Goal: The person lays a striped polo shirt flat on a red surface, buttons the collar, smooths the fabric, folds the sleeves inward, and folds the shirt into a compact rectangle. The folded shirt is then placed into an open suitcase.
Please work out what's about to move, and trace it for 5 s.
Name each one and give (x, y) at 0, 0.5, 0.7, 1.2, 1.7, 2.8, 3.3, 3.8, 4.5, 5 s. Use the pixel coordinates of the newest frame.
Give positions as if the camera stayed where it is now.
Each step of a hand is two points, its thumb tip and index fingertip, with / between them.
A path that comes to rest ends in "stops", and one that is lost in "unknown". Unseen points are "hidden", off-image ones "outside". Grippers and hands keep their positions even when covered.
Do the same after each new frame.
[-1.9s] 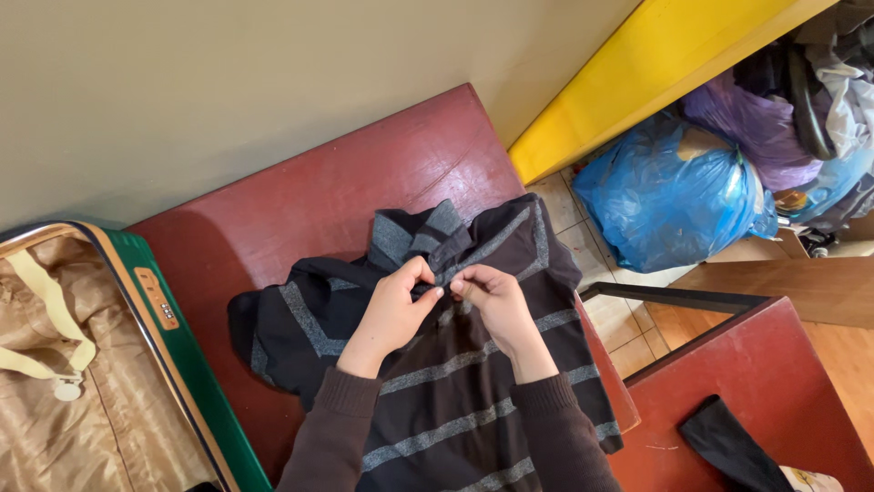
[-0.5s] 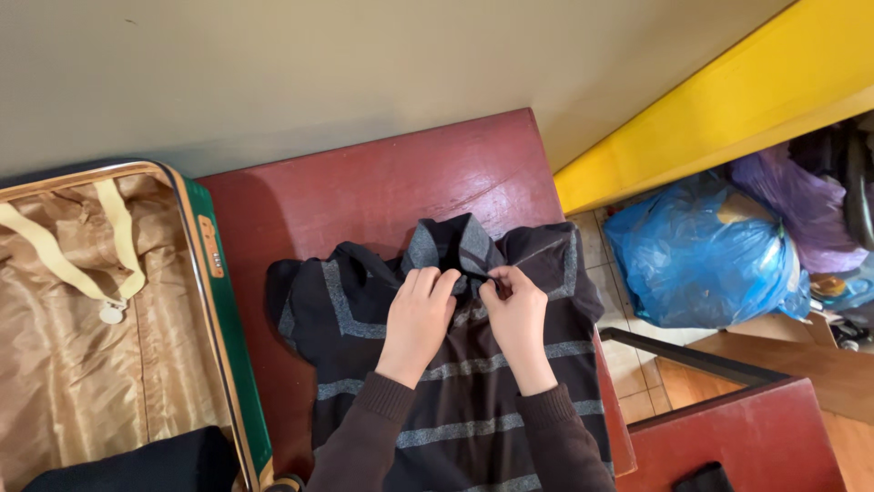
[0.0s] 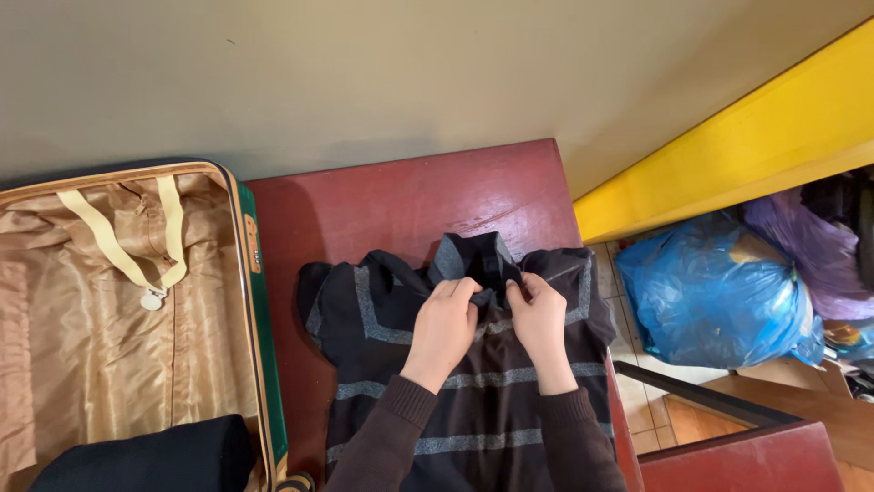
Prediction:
left hand: (471, 304)/(477, 289) (479, 303)/(481, 294) (472, 302)/(476, 289) (468, 283)/(469, 276) (471, 294)/(474, 289) (468, 292)/(461, 296) (462, 291)/(454, 295) (463, 291)/(454, 294) (461, 299)/(449, 273) (455, 301)/(446, 276)
right hand: (510, 280)/(513, 282) (513, 263)/(510, 263) (516, 265)/(513, 261) (506, 292)/(519, 267) (487, 299)/(509, 274) (473, 309)/(483, 298) (476, 305)/(474, 296) (472, 304)/(472, 292) (475, 299)/(471, 290) (475, 297)/(471, 289)

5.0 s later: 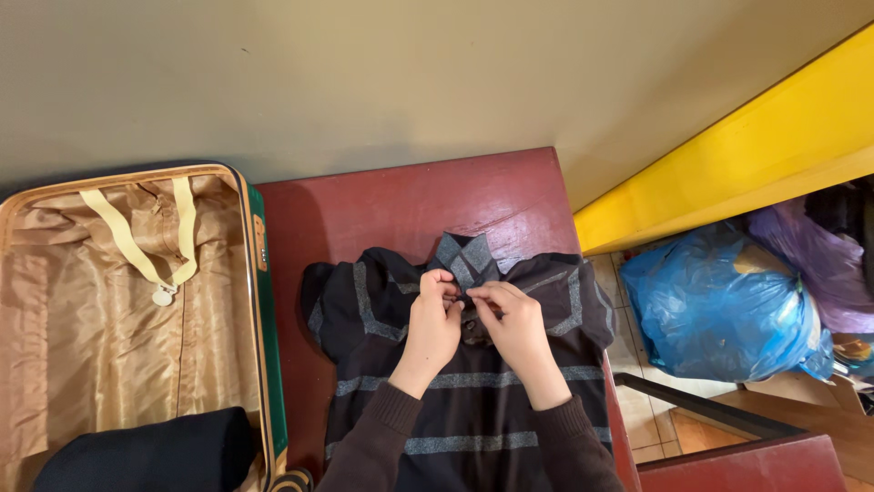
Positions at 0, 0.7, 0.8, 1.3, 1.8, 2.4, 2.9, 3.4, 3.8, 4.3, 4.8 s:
left hand: (458, 302)/(450, 278) (463, 308)/(440, 279) (463, 310)/(441, 275) (460, 313)/(445, 282) (462, 312)/(459, 292) (472, 309)/(463, 320) stops
right hand: (478, 298)/(474, 290) (482, 307)/(480, 297) (481, 307)/(480, 299) (471, 308)/(474, 302) (468, 312)/(478, 315) (471, 320)/(480, 321) (470, 320)/(482, 325) (471, 316)/(482, 321) (461, 328)/(472, 326) (463, 324)/(474, 319) (478, 316)/(483, 322)

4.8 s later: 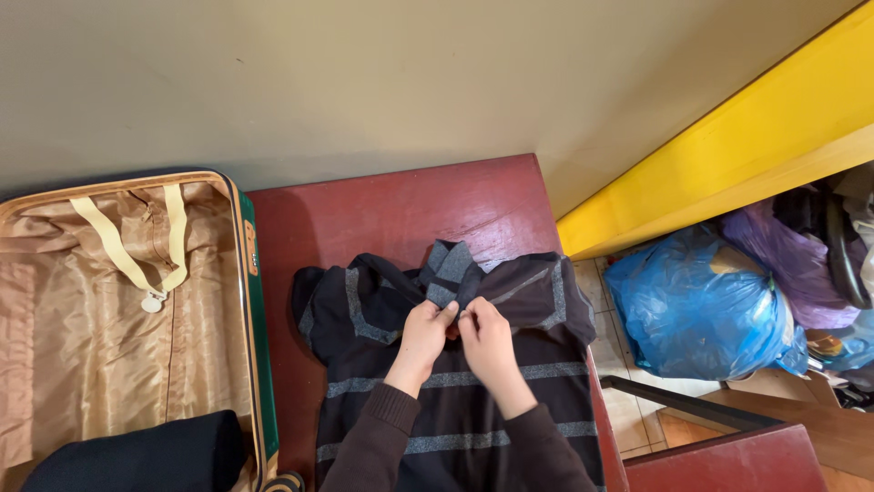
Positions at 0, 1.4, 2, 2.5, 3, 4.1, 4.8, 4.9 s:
left hand: (455, 304)/(456, 316) (475, 347)/(476, 332) (446, 307)/(445, 304) (456, 319)/(438, 323) (437, 305)/(443, 302) (447, 314)/(442, 323) (437, 325)/(441, 305) (436, 324)/(438, 301)
right hand: (464, 313)/(469, 319) (494, 321)/(510, 286) (495, 363)/(491, 332) (528, 338)/(517, 320) (527, 327)/(517, 319) (514, 303)/(520, 295) (449, 359)/(462, 339) (448, 366)/(463, 343)

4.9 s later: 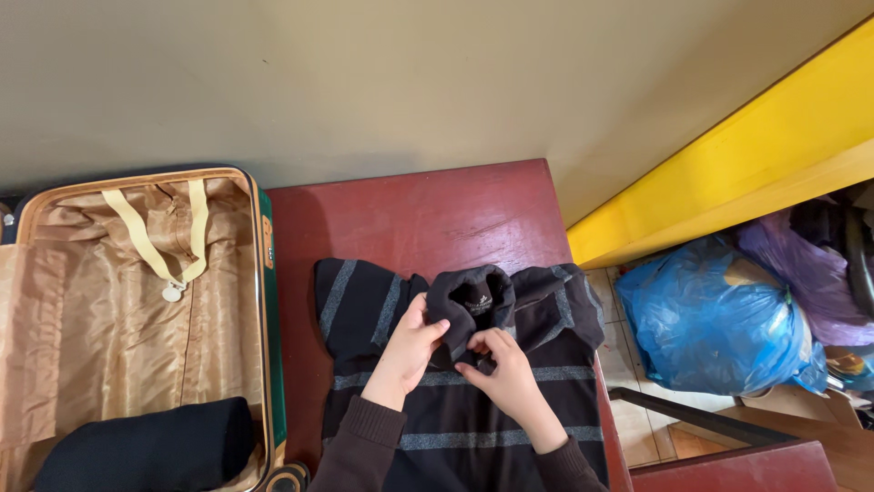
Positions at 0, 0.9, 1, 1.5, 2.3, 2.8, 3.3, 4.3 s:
dark polo shirt with gray stripes: (464, 407) (460, 405) (459, 406) (465, 405) (465, 405) (462, 377) (454, 366) (454, 349)
left hand: (446, 323)/(449, 301) (451, 334)/(429, 288) (448, 340)/(434, 295) (428, 317)/(432, 294) (428, 296)/(432, 275) (371, 294)/(361, 260) (338, 283)/(308, 259) (396, 354)/(376, 316)
right hand: (458, 364)/(473, 342) (452, 365)/(462, 351) (472, 342)/(486, 328) (517, 317)/(523, 314) (526, 299)/(526, 288) (534, 296)/(552, 263) (547, 280)/(561, 263) (512, 350)/(538, 315)

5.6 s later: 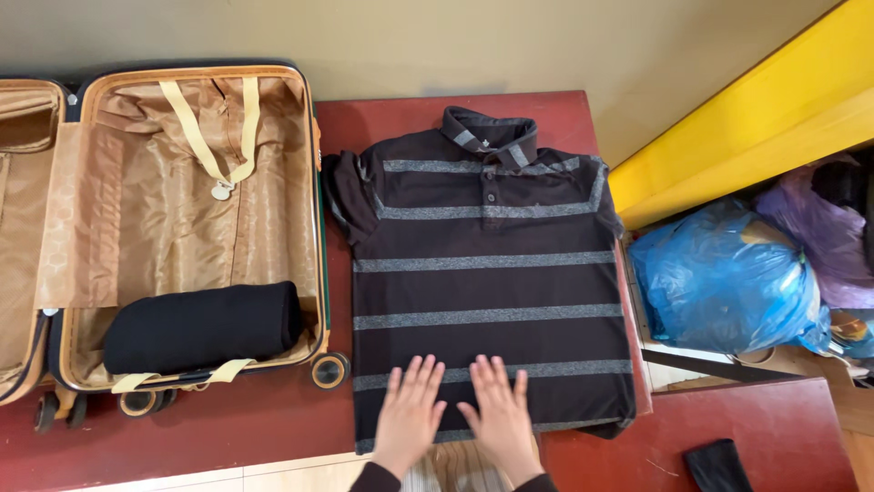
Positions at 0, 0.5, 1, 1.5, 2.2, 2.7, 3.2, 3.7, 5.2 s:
left hand: (442, 401)/(437, 363) (406, 401)/(389, 366) (402, 345)/(399, 315) (407, 289)/(399, 259) (456, 372)/(451, 335) (458, 391)/(453, 354) (458, 394)/(453, 357) (430, 372)/(425, 336) (414, 354)/(397, 319)
right hand: (471, 402)/(488, 362) (615, 372)/(631, 368) (547, 337)/(574, 305) (538, 282)/(568, 256) (481, 373)/(492, 338) (484, 393)/(494, 355) (498, 387)/(515, 353) (554, 356)/(578, 331) (572, 356)/(602, 329)

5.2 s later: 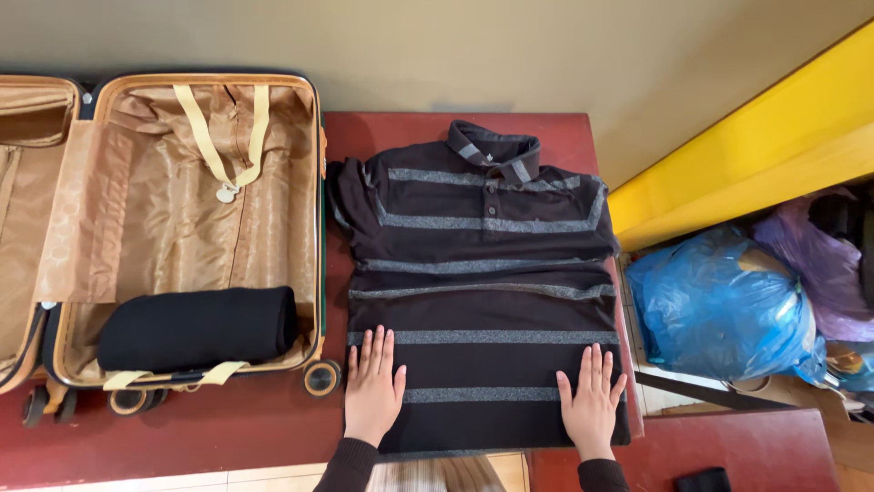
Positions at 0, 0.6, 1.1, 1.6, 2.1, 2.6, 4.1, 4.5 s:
dark polo shirt with gray stripes: (483, 287) (482, 294) (483, 296) (481, 297) (484, 294) (480, 298) (488, 310) (488, 309)
left hand: (403, 367)/(386, 332) (408, 414)/(382, 375) (454, 400)/(451, 361) (447, 378)/(439, 343) (417, 351)/(399, 319) (400, 336)/(384, 304) (441, 352)/(437, 316) (408, 338)/(388, 305)
right hand: (561, 376)/(592, 349) (563, 416)/(593, 389) (454, 395)/(464, 360) (468, 386)/(480, 350) (546, 360)/(576, 333) (563, 345)/(596, 320) (444, 362)/(454, 325) (548, 332)/(580, 307)

